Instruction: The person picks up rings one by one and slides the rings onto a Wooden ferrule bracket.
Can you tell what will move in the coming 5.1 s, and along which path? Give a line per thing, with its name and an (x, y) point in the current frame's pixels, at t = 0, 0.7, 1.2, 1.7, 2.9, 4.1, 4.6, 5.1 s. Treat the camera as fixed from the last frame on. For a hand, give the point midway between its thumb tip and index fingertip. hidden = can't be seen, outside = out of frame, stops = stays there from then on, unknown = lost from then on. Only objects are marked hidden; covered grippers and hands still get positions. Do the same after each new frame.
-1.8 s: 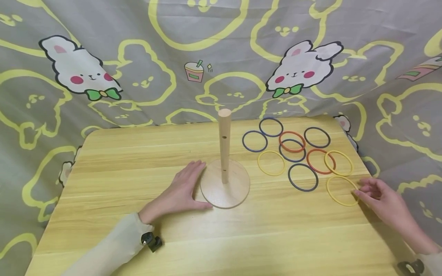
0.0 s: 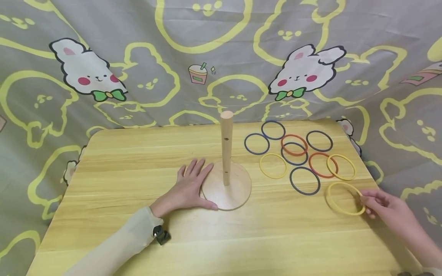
yellow plastic ring: (345, 199) (341, 189) (326, 170) (301, 137) (231, 138) (228, 183) stops
right hand: (361, 199) (360, 189) (345, 167) (323, 128) (248, 126) (239, 173) (237, 177) (239, 178)

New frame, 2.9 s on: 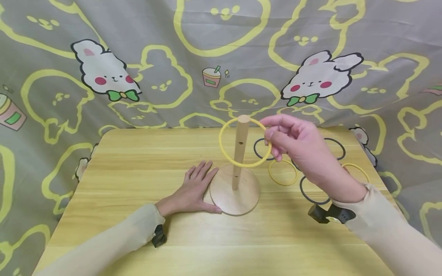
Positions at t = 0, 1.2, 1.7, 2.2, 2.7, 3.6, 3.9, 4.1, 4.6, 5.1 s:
yellow plastic ring: (245, 142) (237, 187) stops
right hand: (262, 130) (249, 178) (247, 182) (249, 182) (249, 182) (282, 181) (307, 183) (321, 186) (332, 193) (333, 193)

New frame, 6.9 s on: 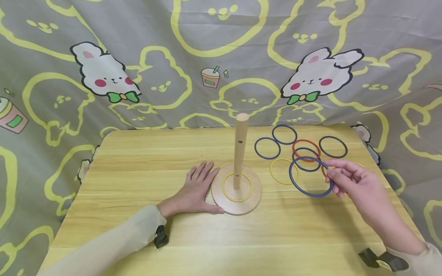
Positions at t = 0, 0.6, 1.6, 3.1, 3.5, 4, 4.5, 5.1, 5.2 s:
dark blue plastic ring: (311, 176) (299, 143) (249, 129) (238, 182) stops
right hand: (327, 169) (320, 133) (270, 114) (251, 174) (250, 179) (251, 180) (262, 178) (291, 169) (294, 170)

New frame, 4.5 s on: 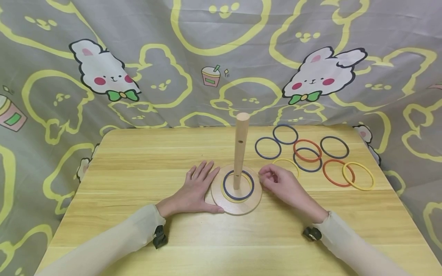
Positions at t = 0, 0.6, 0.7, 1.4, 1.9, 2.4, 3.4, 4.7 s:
yellow plastic ring: (285, 171) (285, 171) (285, 171) (284, 171) (282, 182) (283, 184) (290, 160) (250, 130)
right hand: (262, 178) (292, 170) (295, 171) (300, 175) (298, 181) (296, 176) (306, 154) (274, 117)

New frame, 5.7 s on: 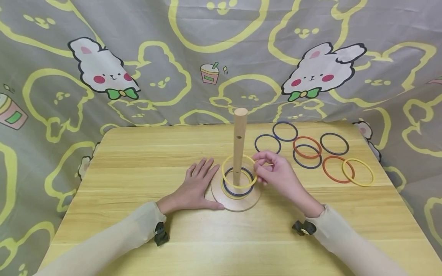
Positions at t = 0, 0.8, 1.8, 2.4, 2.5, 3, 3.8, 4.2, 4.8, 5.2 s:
yellow plastic ring: (240, 172) (238, 180) stops
blue plastic ring: (268, 145) (268, 145) (268, 145) (268, 145) (268, 145) (265, 147) (266, 162) (271, 161) (284, 147) (287, 139)
right hand: (254, 165) (250, 177) (267, 164) (279, 150) (279, 149) (278, 152) (279, 157) (283, 154) (298, 143) (303, 132)

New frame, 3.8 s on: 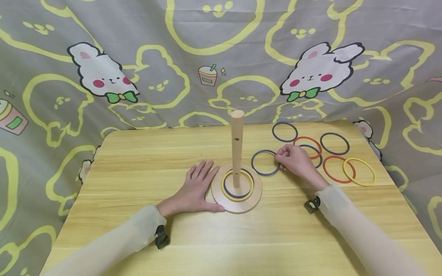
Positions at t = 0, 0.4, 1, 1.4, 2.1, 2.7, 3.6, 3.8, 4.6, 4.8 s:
blue plastic ring: (266, 163) (270, 162) (282, 148) (285, 140) (277, 113) (241, 132) (237, 171) (237, 174) (238, 182) (239, 182)
right hand: (278, 158) (283, 155) (297, 143) (301, 133) (301, 104) (263, 120) (251, 163) (251, 167) (249, 177) (250, 177)

